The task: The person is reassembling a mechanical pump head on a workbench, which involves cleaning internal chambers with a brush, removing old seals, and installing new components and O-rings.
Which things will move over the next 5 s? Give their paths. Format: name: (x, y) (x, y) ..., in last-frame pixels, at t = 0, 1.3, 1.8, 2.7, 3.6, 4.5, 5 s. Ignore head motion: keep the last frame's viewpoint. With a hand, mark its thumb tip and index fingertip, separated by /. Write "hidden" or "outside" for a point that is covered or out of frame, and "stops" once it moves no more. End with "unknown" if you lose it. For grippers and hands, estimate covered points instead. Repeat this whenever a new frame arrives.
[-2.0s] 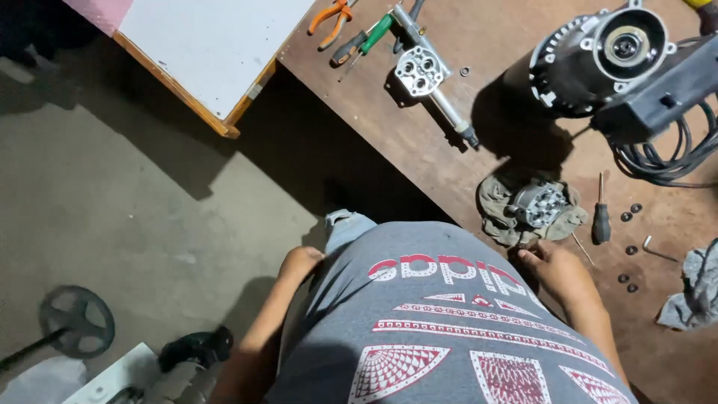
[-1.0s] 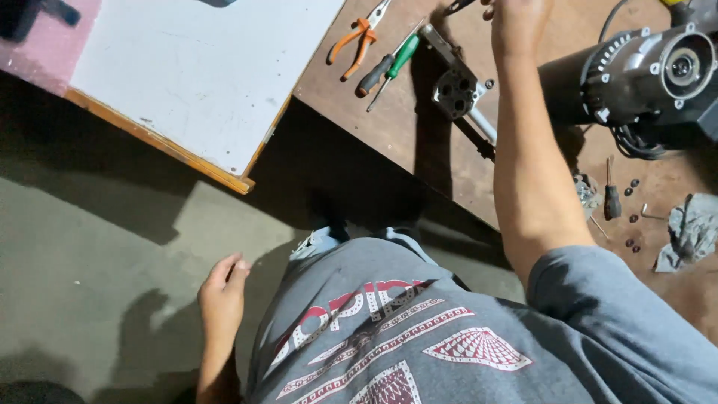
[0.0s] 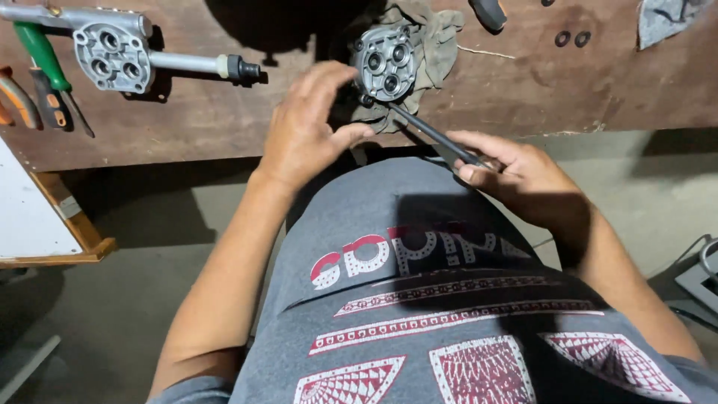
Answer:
paintbrush with dark handle: (447, 143) (428, 107) (427, 108) (422, 106) (443, 106) (473, 81) (468, 55)
left hand: (376, 137)/(356, 72) (397, 111)/(378, 39) (398, 108)/(380, 40) (396, 108)/(378, 39) (390, 118)/(375, 34) (382, 117)/(354, 32) (386, 114)/(373, 24)
right hand: (459, 172)/(447, 137) (436, 131)/(437, 109) (440, 133)/(438, 114) (433, 127)/(441, 126) (452, 132)/(451, 102) (475, 111)/(479, 71) (468, 87)/(478, 43)

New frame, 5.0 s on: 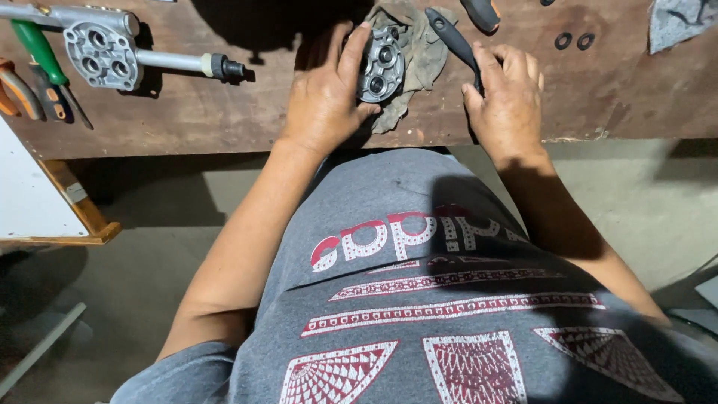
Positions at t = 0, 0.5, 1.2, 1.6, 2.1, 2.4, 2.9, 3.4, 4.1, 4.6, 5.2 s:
paintbrush with dark handle: (467, 56) (419, 45) stops
round metal pump head: (379, 67) (363, 72) (341, 76) (346, 75) (354, 75) (352, 72) (367, 71) (361, 72) stops
small black and orange screwdriver: (478, 11) (478, 11) (478, 11) (478, 11) outside outside (417, 79) (407, 80) (418, 80) (414, 80) (420, 79)
black rubber seal ring: (387, 54) (381, 60) stops
left hand: (379, 114)/(363, 23) (371, 112)/(355, 35) (374, 120)/(347, 39) (375, 120)/(347, 39) (373, 120)/(348, 39) (375, 124)/(338, 29) (391, 105)/(362, 21) (390, 102)/(364, 25) (393, 95)/(363, 26) (394, 94)/(363, 28) (394, 98)/(366, 33)
right hand: (466, 89)/(476, 44) (381, 62)/(379, 50) (385, 57)/(378, 57) (397, 46)/(380, 48) (457, 7)/outside outside (417, 85)/(413, 71) (408, 82)/(403, 73) (410, 82)/(404, 72) (410, 81)/(407, 73) (417, 79)/(410, 74)

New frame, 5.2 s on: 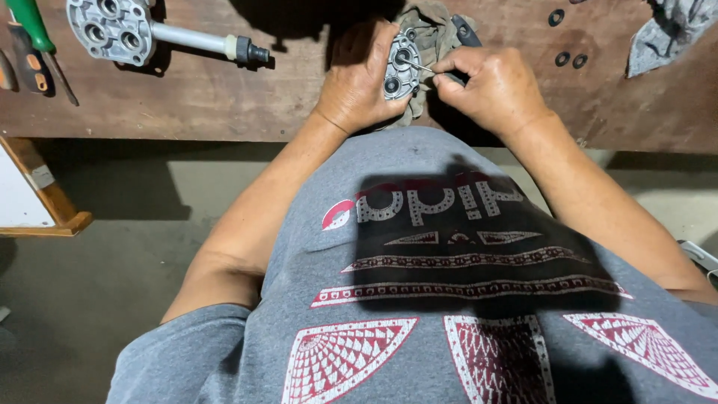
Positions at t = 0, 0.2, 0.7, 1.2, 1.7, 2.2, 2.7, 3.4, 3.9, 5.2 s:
small black and orange screwdriver: (448, 75) (449, 76) (449, 72) (466, 74) (482, 79) (483, 89) (490, 75) (504, 63) (515, 55) (519, 63)
left hand: (410, 93)/(396, 25) (412, 93)/(395, 25) (420, 102)/(391, 12) (322, 52)/(323, 67) outside unknown
right hand: (443, 75)/(436, 69) (442, 75)/(438, 70) (437, 77)/(433, 69) (463, 77)/(461, 68) (480, 81)/(479, 72) (482, 93)/(482, 87) (490, 83)/(495, 65) (505, 72)/(510, 52) (514, 60)/(517, 41) outside/(554, 6)

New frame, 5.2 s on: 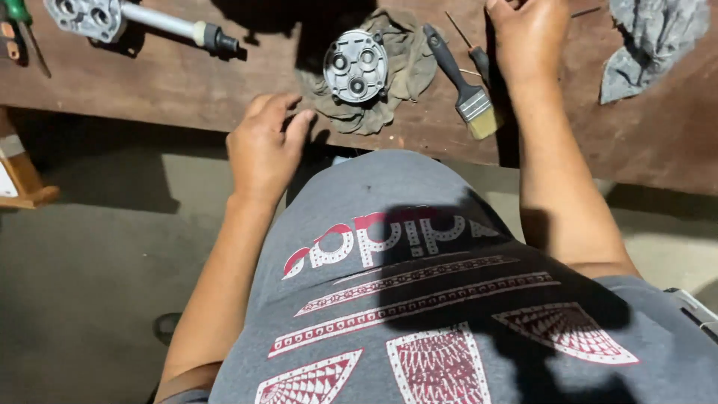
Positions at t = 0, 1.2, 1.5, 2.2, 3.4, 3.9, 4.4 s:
round metal pump head: (356, 67) (374, 73) (375, 76) (369, 76) stops
left hand: (308, 112)/(298, 97) (376, 110)/(361, 33) (375, 112)/(362, 35) (373, 109)/(359, 35) (358, 98)/(363, 43) (359, 99)/(357, 42) (388, 122)/(356, 33)
right hand: outside/(515, 15) (376, 70)/(384, 70) (379, 69)/(383, 53) (374, 69)/(379, 68) (374, 74)/(374, 57) (372, 73)/(372, 55) (377, 70)/(375, 50)

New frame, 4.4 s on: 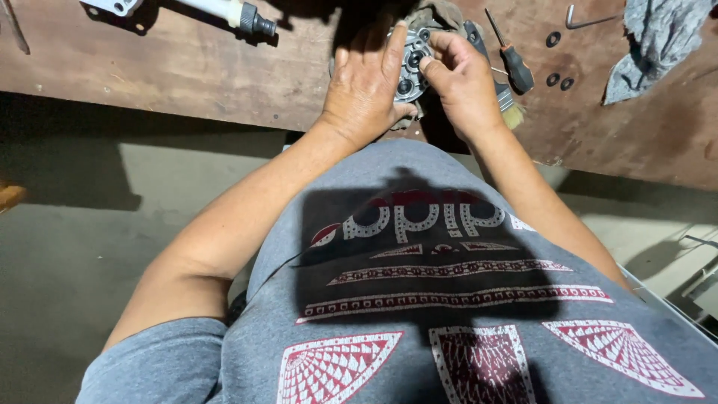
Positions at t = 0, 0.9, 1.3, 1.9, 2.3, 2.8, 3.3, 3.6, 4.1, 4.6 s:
paintbrush with dark handle: (498, 90) (498, 90) (492, 37) (435, 65) (441, 37) (457, 49) (458, 67) (466, 61) (494, 35) (489, 75)
round metal pump head: (411, 67) (407, 63) (401, 67) (398, 74) (398, 71) (401, 64) (401, 66) (402, 65) (419, 65) (401, 60)
left hand: (415, 114)/(401, 20) (408, 68)/(398, 29) (400, 72)/(388, 43) (401, 70)/(398, 21) (400, 66)/(390, 22) (408, 65)/(393, 41) (409, 61)/(403, 29) (418, 62)/(398, 14) (403, 62)/(422, 55) (397, 50)/(394, 33)
right hand: (422, 61)/(420, 39) (499, 65)/(510, 45) (471, 68)/(489, 43) (416, 94)/(414, 96) (424, 69)/(422, 73) (426, 73)/(425, 76) (427, 74)/(429, 64) (441, 63)/(444, 62) (481, 54)/(502, 39) outside

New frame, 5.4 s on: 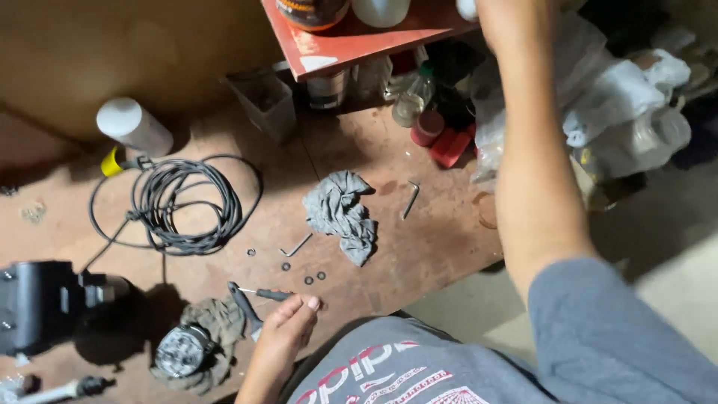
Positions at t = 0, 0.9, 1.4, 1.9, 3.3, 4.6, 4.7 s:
small white plastic jar: (468, 8) (338, 338) (275, 333) (221, 268) (151, 289) stops
white jar lid: hidden (341, 314) (289, 234) (281, 230) stops
black rubber seal ring: hidden hidden hidden hidden (154, 332) (141, 345) (140, 344)
left hand: (317, 299)/(322, 311) (332, 333)/(359, 351) (299, 334)/(280, 315) (193, 342)/(206, 320) (160, 337)/(160, 327) (149, 342)/(165, 330) (148, 342)/(165, 333)
right hand: (462, 24)/(474, 31) (355, 327)/(336, 321) (292, 255)/(280, 231) (229, 279)/(223, 256) (157, 349)/(150, 332) (128, 361)/(134, 342) (129, 364)/(132, 345)

